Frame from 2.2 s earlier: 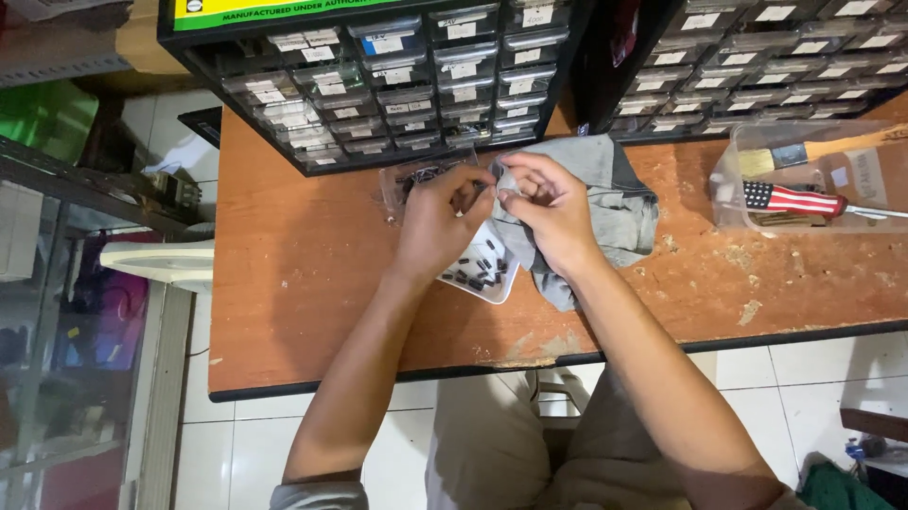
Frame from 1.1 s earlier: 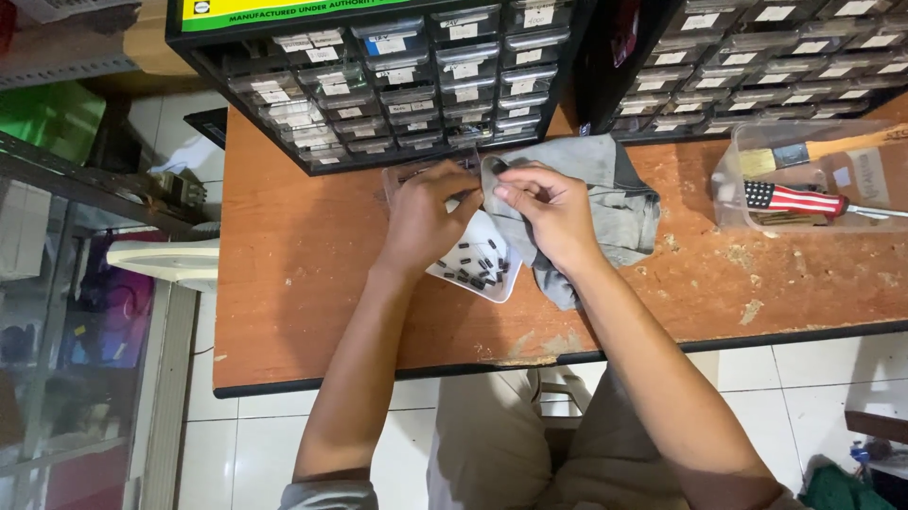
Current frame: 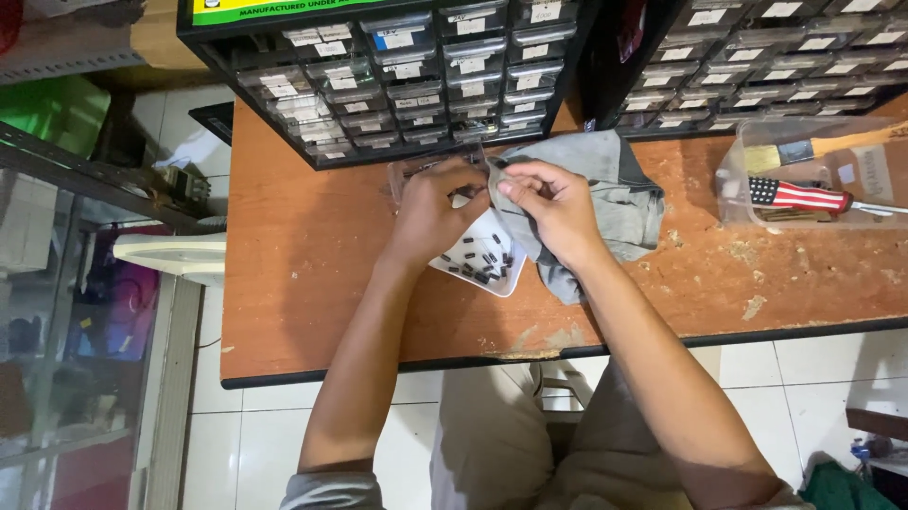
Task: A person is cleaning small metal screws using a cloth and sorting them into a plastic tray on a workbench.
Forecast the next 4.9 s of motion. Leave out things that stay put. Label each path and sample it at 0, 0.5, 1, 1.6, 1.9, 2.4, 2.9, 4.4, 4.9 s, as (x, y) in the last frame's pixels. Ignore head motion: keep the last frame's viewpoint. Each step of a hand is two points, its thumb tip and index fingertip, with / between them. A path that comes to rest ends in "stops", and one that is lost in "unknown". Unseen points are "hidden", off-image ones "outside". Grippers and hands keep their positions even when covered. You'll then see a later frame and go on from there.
left hand: (493, 189)/(491, 183) (491, 188)/(493, 181) (495, 191)/(490, 187) (491, 188)/(494, 181) (491, 193)/(489, 185) (493, 181)/(490, 170) (492, 181)/(490, 165) (481, 198)/(474, 188) (434, 175)/(456, 151)
right hand: (500, 187)/(505, 169) (500, 190)/(505, 173) (498, 191)/(500, 180) (501, 186)/(503, 172) (497, 192)/(502, 174) (493, 193)/(495, 179) (498, 192)/(504, 172) (532, 163)/(529, 165) (527, 165)/(526, 165)

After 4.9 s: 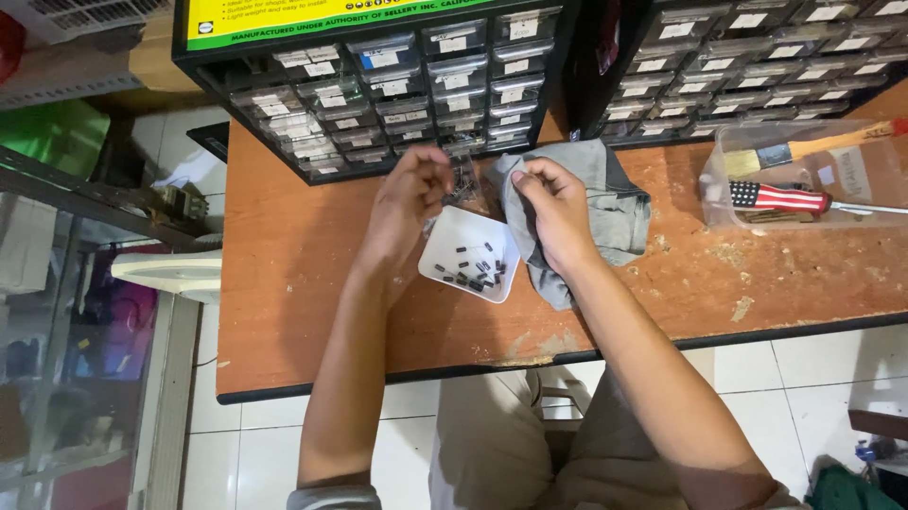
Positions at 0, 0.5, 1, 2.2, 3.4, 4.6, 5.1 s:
small dark component with metal leads: hidden (444, 174) (480, 178) (492, 174) (484, 188) (487, 194) (489, 178)
left hand: (424, 187)/(445, 163) (440, 190)/(443, 156) (474, 212)/(472, 162) (487, 201)/(480, 173) (487, 201)/(482, 188) (485, 204)/(477, 183) (479, 198)/(479, 192)
right hand: (515, 175)/(514, 175) (508, 178)/(509, 175) (484, 195)/(485, 181) (493, 191)/(497, 182) (489, 195)/(493, 185) (491, 202)/(494, 187) (490, 193)/(494, 176)

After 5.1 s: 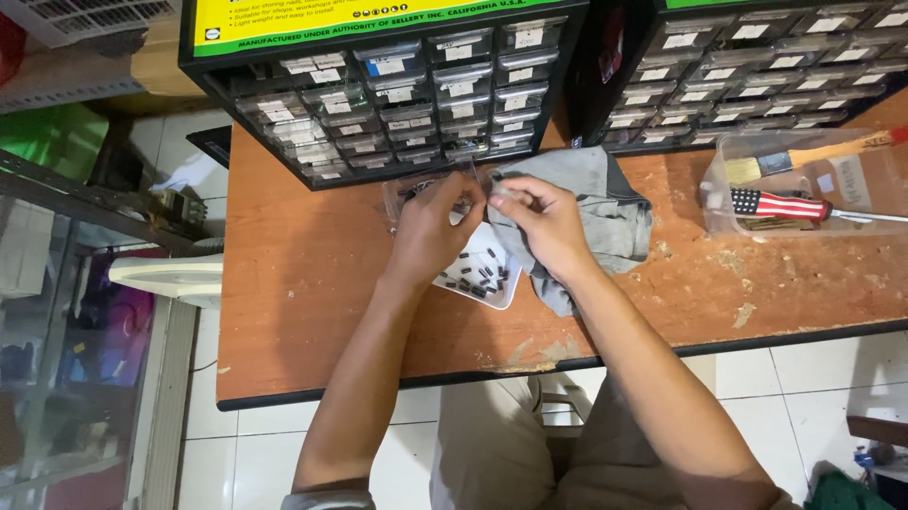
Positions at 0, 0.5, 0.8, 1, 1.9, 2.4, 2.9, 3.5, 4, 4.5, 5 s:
small dark component with metal leads: (492, 184) (493, 194) (497, 194) (499, 196) (494, 195) (495, 198) (494, 197) (496, 204) (496, 210) (486, 195) (491, 196)
left hand: (482, 204)/(482, 198) (487, 204)/(475, 198) (489, 207)/(476, 200) (492, 206)/(477, 199) (491, 207)/(478, 204) (485, 212)/(471, 206) stops

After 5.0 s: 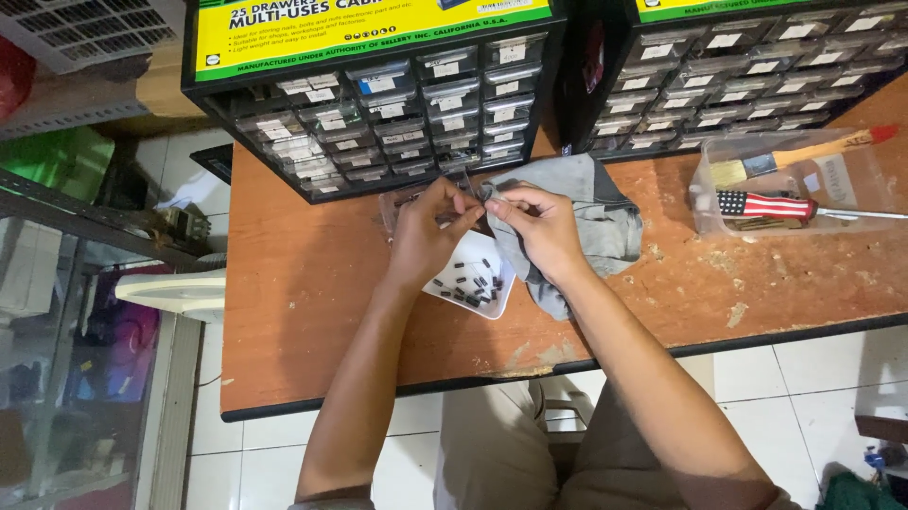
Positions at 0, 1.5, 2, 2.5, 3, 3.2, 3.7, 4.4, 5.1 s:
left hand: (479, 213)/(462, 214) (476, 208)/(473, 194) (476, 205)/(480, 189) (474, 207)/(478, 198) (476, 210)/(479, 197) (473, 214)/(480, 205) (485, 216)/(483, 201) (475, 202)/(472, 186) (477, 204)/(476, 192)
right hand: (487, 205)/(493, 201) (484, 214)/(489, 198) (493, 199)/(500, 183) (486, 210)/(494, 192) (484, 210)/(490, 195) (489, 208)/(495, 194) (486, 209)/(491, 192) (486, 209)/(492, 190) (488, 209)/(484, 188)

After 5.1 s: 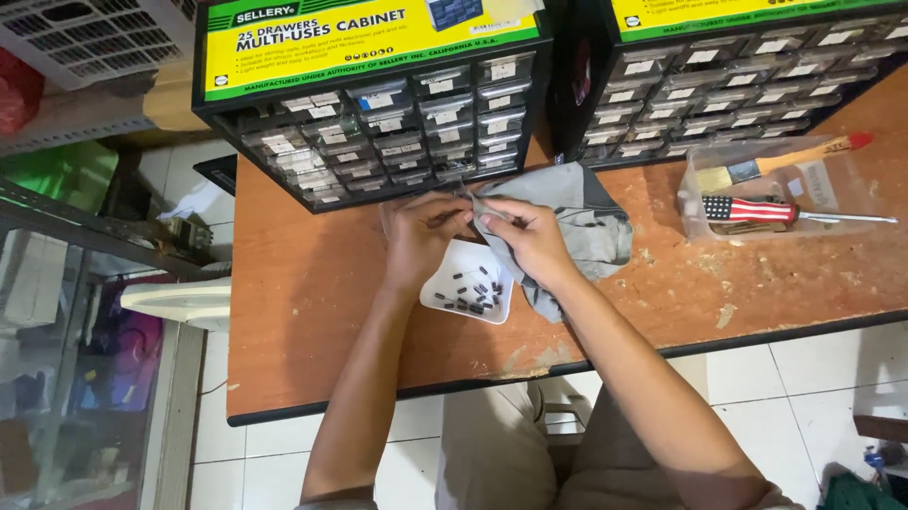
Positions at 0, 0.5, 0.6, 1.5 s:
left hand: (474, 214)/(473, 203) (470, 213)/(468, 201) (475, 216)/(471, 203) (397, 184)/(401, 171)

